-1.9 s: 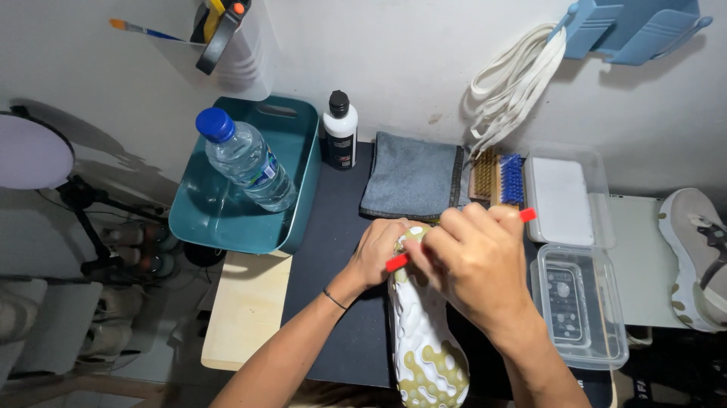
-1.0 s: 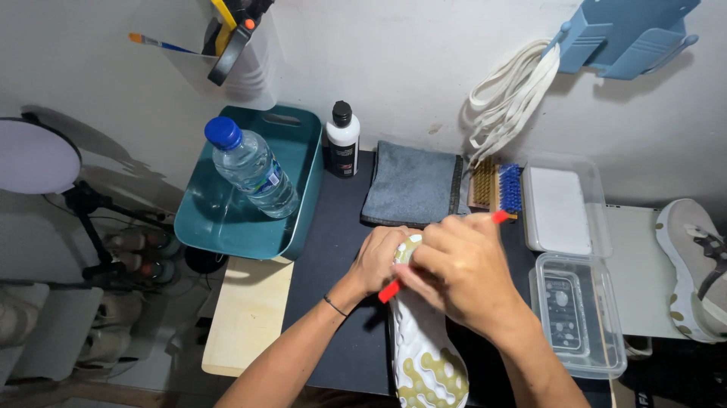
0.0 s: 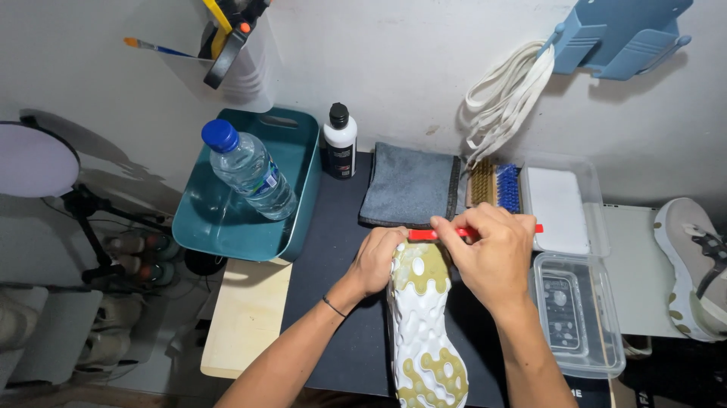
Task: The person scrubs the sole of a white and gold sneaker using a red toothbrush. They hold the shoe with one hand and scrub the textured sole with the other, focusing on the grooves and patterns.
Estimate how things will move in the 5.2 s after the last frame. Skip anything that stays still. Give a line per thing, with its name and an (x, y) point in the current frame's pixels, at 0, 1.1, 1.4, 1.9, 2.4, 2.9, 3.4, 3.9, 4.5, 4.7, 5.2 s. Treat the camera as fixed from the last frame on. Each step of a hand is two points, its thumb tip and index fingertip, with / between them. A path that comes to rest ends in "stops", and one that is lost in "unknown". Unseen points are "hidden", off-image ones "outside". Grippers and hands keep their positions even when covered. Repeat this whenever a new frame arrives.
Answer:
red toothbrush: (475, 232) (479, 224) (487, 228) (477, 227) (469, 241) (467, 243) (465, 243) (457, 243) (465, 244) (473, 256) (475, 257)
left hand: (404, 233)/(404, 260) (402, 233)/(405, 258) (404, 230)/(409, 261) (399, 232)/(400, 259) (404, 233)/(409, 263) (404, 235)/(408, 263) (407, 231)/(410, 260) (411, 244)/(417, 262) (403, 239)/(428, 241) (413, 250)/(421, 238) (415, 252)/(423, 237)
right hand: (434, 220)/(453, 241) (434, 219)/(461, 238) (442, 223)/(473, 245) (431, 224)/(463, 243) (441, 241)/(430, 239) (444, 241)/(433, 239) (439, 238)/(429, 235) (432, 249)/(419, 242) (440, 247)/(424, 245) (442, 260)/(434, 257) (442, 258)/(435, 250)

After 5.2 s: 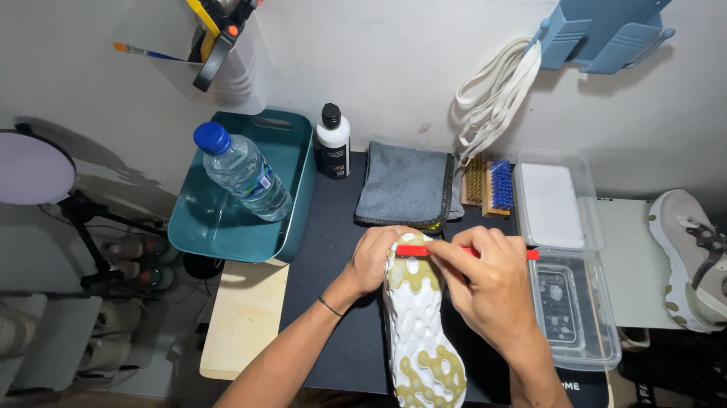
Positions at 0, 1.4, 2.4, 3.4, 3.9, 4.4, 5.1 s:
red toothbrush: (468, 253) (570, 232) (579, 260) (576, 317) (556, 293) (489, 239) (485, 221)
left hand: (411, 250)/(418, 234) (409, 235)/(418, 250) (407, 227)/(426, 248) (399, 233)/(425, 237) (395, 231)/(426, 240) (418, 246)/(426, 239) (418, 255)/(416, 248)
right hand: (436, 255)/(428, 246) (568, 227)/(557, 222) (580, 265)/(573, 245) (578, 314)/(559, 294) (548, 290)/(538, 272) (452, 239)/(456, 244) (448, 228)/(454, 232)

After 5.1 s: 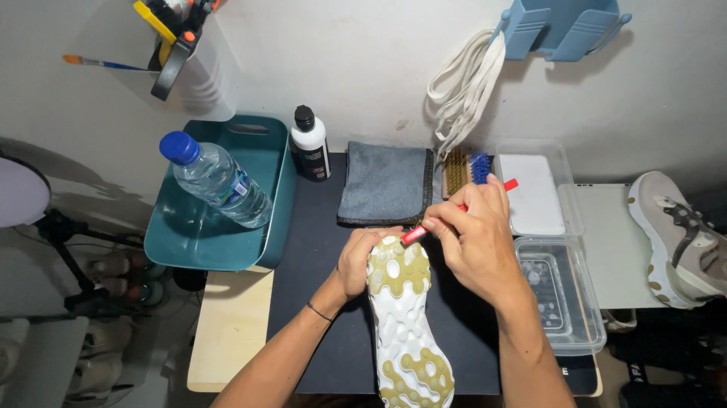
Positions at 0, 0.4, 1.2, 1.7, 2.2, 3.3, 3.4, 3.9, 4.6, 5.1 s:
red toothbrush: (460, 211) (457, 222) (478, 239) (481, 249) (467, 254) (461, 217) (451, 223) (461, 227) (481, 232) (482, 237)
left hand: (400, 250)/(398, 243) (405, 248)/(401, 240) (376, 231)/(410, 241) (377, 232)/(411, 241) (380, 237)/(408, 239) (399, 243)/(398, 248) (396, 242)/(396, 249) (396, 244)/(398, 247) (393, 243)/(398, 249) (399, 247)/(399, 250)
right hand: (424, 221)/(430, 224) (417, 235)/(426, 237) (442, 247)/(440, 248) (446, 253)/(444, 256) (433, 265)/(435, 264) (421, 226)/(427, 233) (415, 233)/(424, 238) (422, 237)/(428, 242) (442, 240)/(448, 245) (444, 245)/(450, 249)

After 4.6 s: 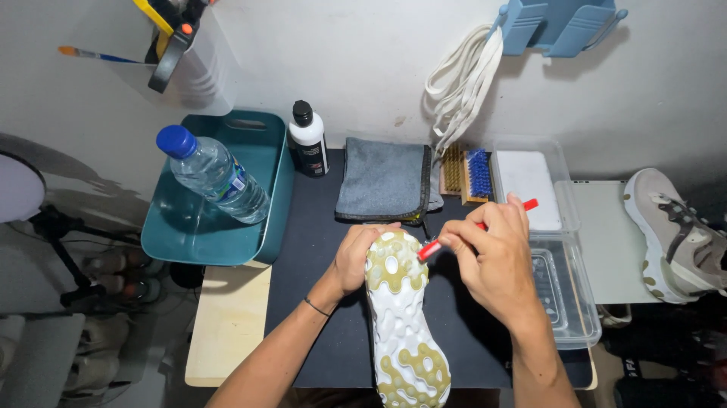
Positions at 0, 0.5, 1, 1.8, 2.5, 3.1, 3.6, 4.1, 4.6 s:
red toothbrush: (478, 228) (479, 232) (472, 257) (487, 241) (472, 222) (460, 213) (462, 216) (457, 230) (474, 244)
left hand: (391, 239)/(395, 246) (397, 243)/(397, 246) (381, 237)/(400, 232) (396, 243)/(394, 246) (394, 242)/(395, 246) (392, 239)/(395, 246) (390, 239)/(396, 248) (392, 240)/(395, 246) (384, 240)/(396, 227)
right hand: (440, 236)/(446, 240) (441, 240)/(447, 245) (437, 270)/(440, 271) (447, 249)/(455, 251) (436, 230)/(440, 236) (419, 224)/(428, 227) (424, 222)/(432, 227) (416, 243)/(427, 244) (434, 249)/(439, 251)

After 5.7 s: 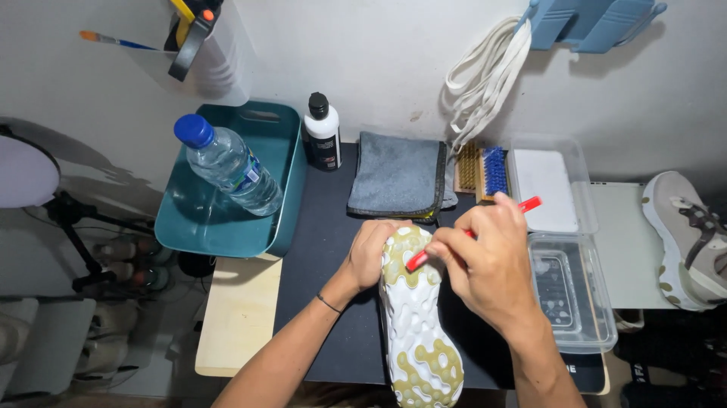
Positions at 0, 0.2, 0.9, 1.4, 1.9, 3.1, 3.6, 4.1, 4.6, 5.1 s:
red toothbrush: (473, 233) (468, 229) (479, 250) (469, 243) (453, 249) (486, 233) (461, 226) (448, 229) (448, 258) (479, 262)
left hand: (397, 221)/(419, 233) (396, 220)/(420, 232) (395, 224)/(409, 249) (397, 224)/(402, 253) (398, 223)/(406, 251) (398, 224)/(419, 239) (396, 225)/(413, 240) (399, 230)/(410, 249) (392, 227)/(416, 240) (391, 231)/(415, 231)
right hand: (426, 241)/(440, 243) (424, 241)/(437, 241) (429, 250)/(438, 256) (432, 238)/(442, 249) (418, 249)/(426, 256) (440, 232)/(451, 237) (418, 232)/(429, 235) (407, 238)/(418, 239) (400, 270)/(414, 268) (426, 258)/(439, 264)

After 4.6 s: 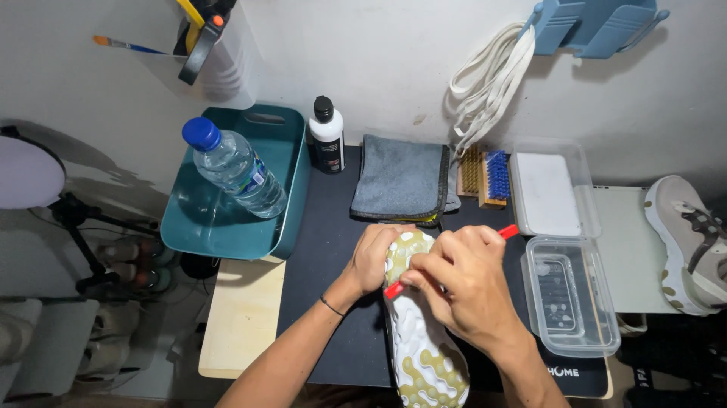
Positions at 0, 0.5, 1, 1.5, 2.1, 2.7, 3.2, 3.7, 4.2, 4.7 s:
white and gold sneaker: (419, 322) (420, 321) (420, 323) (421, 324) (418, 311) stops
red toothbrush: (452, 261) (483, 265) (473, 272) (504, 262) (489, 254) (471, 252) (488, 245) (484, 241) (461, 236) (452, 244)
left hand: (396, 229)/(419, 243) (395, 233)/(418, 234) (393, 232)/(416, 236) (392, 231)/(422, 244) (387, 211)/(417, 230) (403, 306)/(423, 218) (401, 308)/(424, 221) (398, 307)/(422, 220) stops
right hand: (404, 272)/(418, 270) (429, 260)/(443, 266) (424, 268)/(436, 272) (456, 256)/(464, 263) (445, 242)/(454, 252) (423, 251)/(443, 257) (439, 242)/(458, 252) (435, 239)/(452, 248) (413, 240)/(431, 244) (404, 252)/(422, 255)

